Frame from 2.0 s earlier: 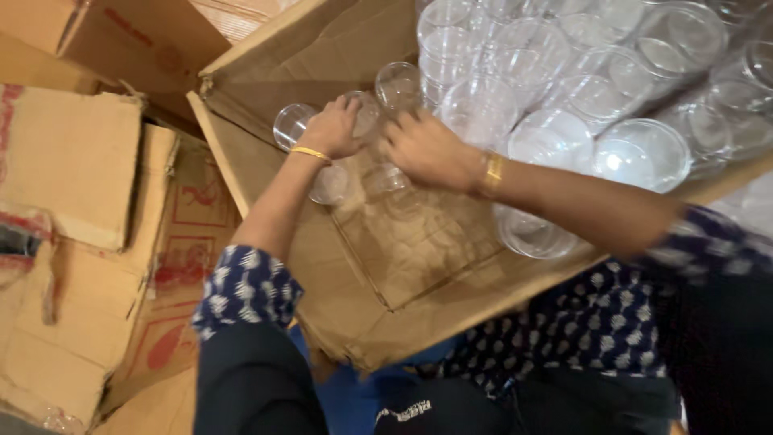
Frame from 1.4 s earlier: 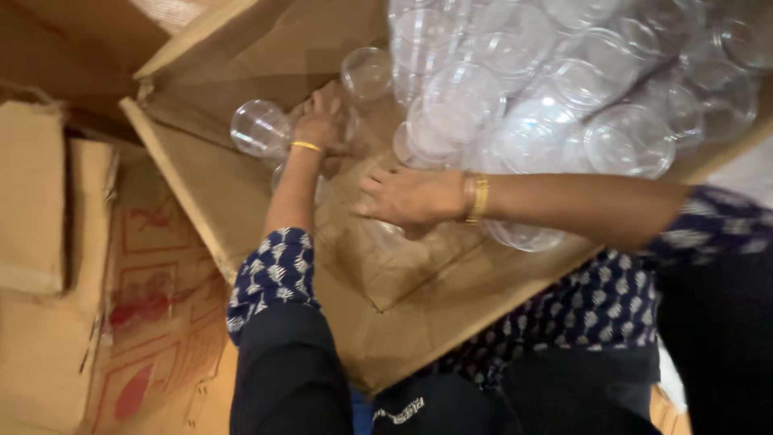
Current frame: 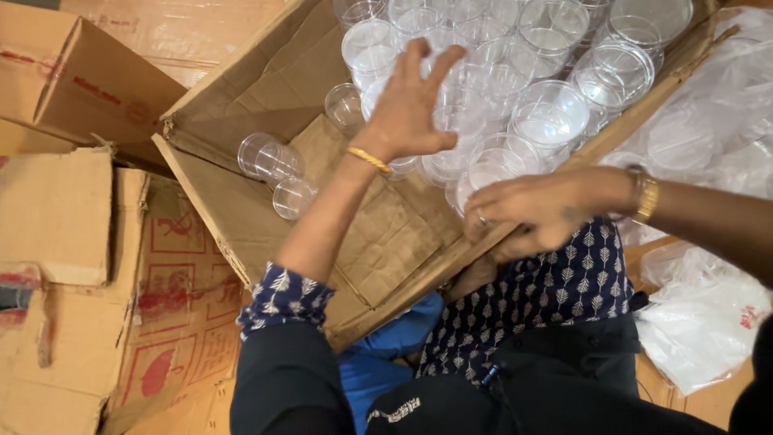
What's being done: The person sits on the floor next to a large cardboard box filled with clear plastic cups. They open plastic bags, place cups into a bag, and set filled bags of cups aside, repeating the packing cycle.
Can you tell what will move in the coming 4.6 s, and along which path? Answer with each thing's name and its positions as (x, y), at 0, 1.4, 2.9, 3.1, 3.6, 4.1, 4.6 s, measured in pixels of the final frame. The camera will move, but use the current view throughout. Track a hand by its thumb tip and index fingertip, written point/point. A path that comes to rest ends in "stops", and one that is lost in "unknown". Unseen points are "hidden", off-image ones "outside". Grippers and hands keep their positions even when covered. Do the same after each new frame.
clear plastic cup: (260, 157) (260, 157) (263, 157) (266, 155) (372, 45) hidden hidden
left hand: (451, 138)/(462, 48) (370, 121)/(337, 85) (296, 167)/(256, 132) (299, 166)/(254, 133) (423, 117)/(409, 46) (322, 130)/(294, 92) (323, 169)/(277, 145)
right hand: (506, 256)/(476, 236) (483, 279)/(471, 260) (529, 155)/(561, 121) (498, 188)/(512, 163) (466, 144)/(488, 97) (456, 221)/(454, 199) (435, 240)/(430, 212)

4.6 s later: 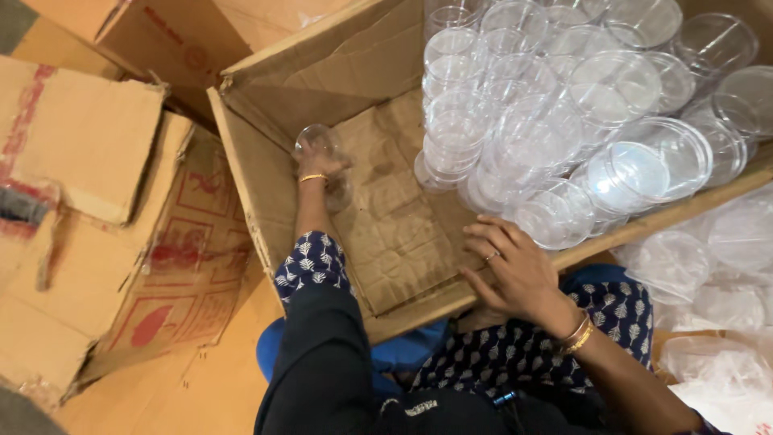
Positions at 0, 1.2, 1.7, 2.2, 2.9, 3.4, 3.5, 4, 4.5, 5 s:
large open cardboard box: (459, 145) (459, 145) (459, 145) (459, 145) (464, 170) (436, 206) (430, 202) (402, 162) (400, 160) (402, 155)
clear plastic cup: (335, 193) (335, 193) (357, 268) (394, 91) (458, 71) hidden hidden hidden hidden hidden
left hand: (359, 162)/(320, 125) (409, 193)/(415, 153) (378, 269)/(382, 237) (384, 83)/(377, 82) (416, 128)/(402, 110) (458, 322)/(434, 302) (437, 307)/(409, 304) (319, 259)/(301, 273) (272, 232)/(268, 246) (381, 167)/(410, 178)
right hand: (464, 272)/(468, 243) (517, 246)/(562, 230) (534, 234)/(554, 215) (450, 297)/(457, 266) (480, 332)/(472, 299) (488, 363)/(490, 340) (490, 359)/(491, 335) (481, 363)/(484, 347) (454, 379)/(445, 349) (445, 377)/(441, 353)

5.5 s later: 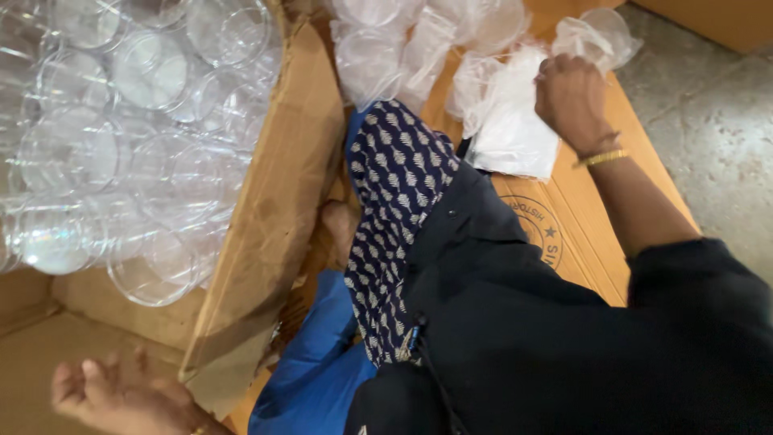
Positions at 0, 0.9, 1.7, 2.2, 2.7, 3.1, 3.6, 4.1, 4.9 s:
bundle of white plastic bags: (513, 123) (510, 124) (529, 120) (525, 131) (693, 84) (517, 145) (378, 171) (361, 219) (317, 272)
left hand: (89, 369)/(68, 365) (271, 266)/(247, 261) (489, 187)/(496, 156) (487, 149)/(482, 132) (475, 156)/(475, 141) (445, 174)/(424, 127) (350, 211)/(344, 200) (327, 236)/(322, 233) (300, 258)/(292, 254)
right hand: (537, 92)/(540, 88) (501, 125)/(514, 108) (538, 117)/(535, 108) (539, 119)/(535, 114) (709, 29)/(707, 17) (519, 96)/(490, 87) (454, 176)/(408, 140) (471, 180)/(439, 172) (374, 206)/(361, 200)

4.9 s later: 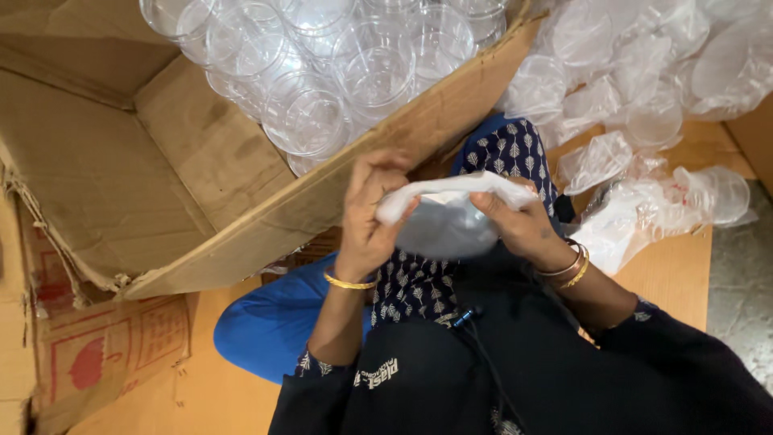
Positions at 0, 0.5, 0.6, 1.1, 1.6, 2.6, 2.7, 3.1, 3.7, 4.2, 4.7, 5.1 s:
bundle of white plastic bags: (449, 211) (430, 212) (430, 213) (432, 211) (424, 167) (455, 240) (446, 235) (457, 241) (436, 249) (476, 233) (473, 133) (463, 102)
clear plastic bag: hidden hidden hidden hidden hidden hidden hidden hidden (402, 218) (427, 256) (354, 125) (392, 177)
clear plastic cup: hidden hidden hidden (300, 113) (300, 113) (300, 113) (300, 113) (300, 113) (300, 113) (300, 113) (300, 113) (357, 187)
left hand: (415, 197)/(410, 189) (370, 194)/(374, 180) (370, 195)/(374, 181) (388, 218)/(387, 202) (426, 194)/(423, 180) (375, 179)/(364, 171) (368, 173)/(362, 171) (368, 174)/(363, 176) (347, 188)/(356, 185) (312, 219)/(303, 206) (290, 126)/(268, 111) (310, 188)/(309, 139)
right hand: (476, 201)/(463, 190) outside/(745, 308) (753, 385)/(702, 398) (455, 188)/(433, 175) (452, 123)/(448, 121) (413, 150)/(413, 138) (409, 160)/(418, 145) (399, 163)/(406, 146) (402, 149)/(407, 168) (443, 172)/(445, 168) (385, 151)/(378, 117) (397, 144)/(403, 121)

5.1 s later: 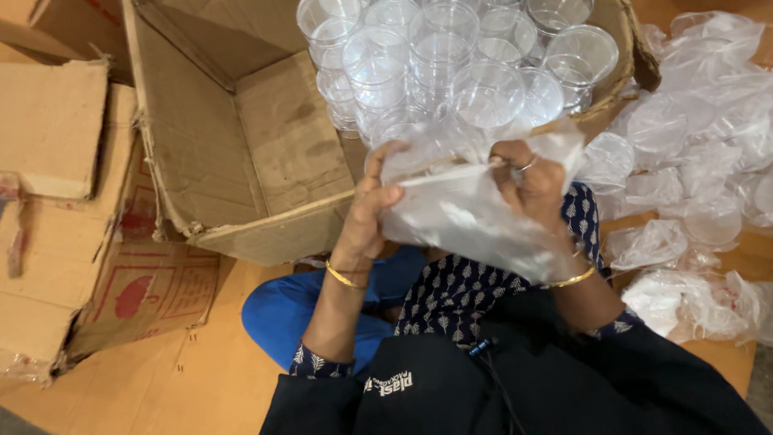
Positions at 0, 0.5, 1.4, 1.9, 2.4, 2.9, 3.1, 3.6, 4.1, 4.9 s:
bundle of white plastic bags: (550, 157) (612, 226) (569, 255) (542, 260) (540, 262) (551, 272) (594, 277) (615, 154) (599, 144) (681, 255)
clear plastic bag: (465, 205) (524, 252) hidden hidden hidden hidden hidden hidden hidden hidden
clear plastic bag: hidden hidden hidden hidden hidden (512, 273) (517, 265) (482, 98) (458, 242) hidden
clear plastic cup: (435, 205) (526, 264) hidden hidden hidden hidden hidden hidden hidden hidden
clear plastic cup: hidden hidden (490, 101) (490, 101) (490, 101) (490, 101) (490, 101) (487, 93) (479, 256) hidden
left hand: (393, 195)/(399, 154) (517, 256)/(527, 228) (555, 223)/(552, 216) (539, 218)/(532, 218) (536, 228)/(530, 214) (466, 204)/(471, 202) (435, 201)/(436, 181) (434, 108)/(427, 89) (440, 228)/(474, 196) (603, 185)/(603, 137)
right hand: (478, 178)/(488, 160) (603, 206)/(632, 181) (588, 218)/(598, 216) (566, 211)/(563, 211) (554, 212)/(557, 205) (577, 209)/(578, 226) (593, 218)/(606, 228) (511, 125)/(517, 122) (506, 162)/(504, 141) (756, 244)/outside

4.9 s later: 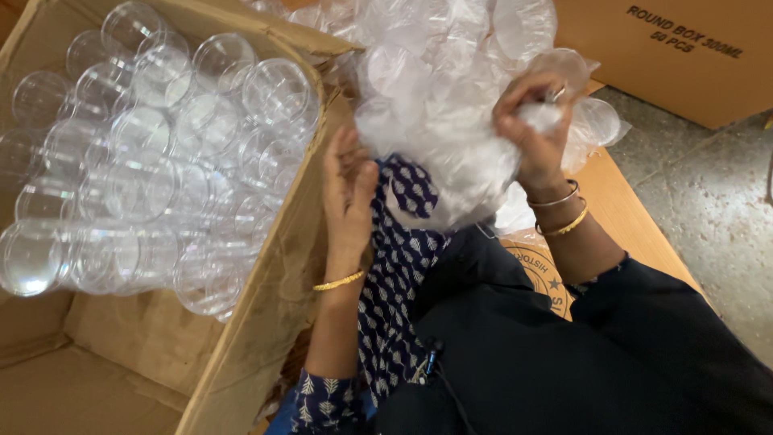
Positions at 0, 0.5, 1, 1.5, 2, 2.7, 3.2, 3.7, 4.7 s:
bundle of white plastic bags: (471, 169) (411, 243) (390, 255) (393, 211) (321, 74) (281, 100) (367, 140) (370, 200) (331, 275)
clear plastic bag: hidden hidden (403, 291) (337, 314) (226, 168) (286, 223) (360, 237) (433, 99) hidden
clear plastic cup: hidden hidden (227, 234) (227, 234) (244, 241) (267, 249) (365, 247) (432, 96) hidden
left hand: (379, 169)/(347, 130) (357, 226)/(354, 228) (337, 264)/(338, 262) (240, 304)/(225, 288) (170, 190)/(132, 200) (226, 263)/(219, 214) (358, 231)/(340, 205) (347, 204)/(343, 197) (291, 274)/(283, 274)
right hand: (499, 123)/(514, 101) (401, 180)/(402, 178) (365, 197)/(368, 205) (357, 193)/(378, 187) (191, 100)/(188, 87) (241, 152)/(235, 157) (376, 113)/(372, 73) (368, 191)/(366, 144) (313, 245)/(316, 228)

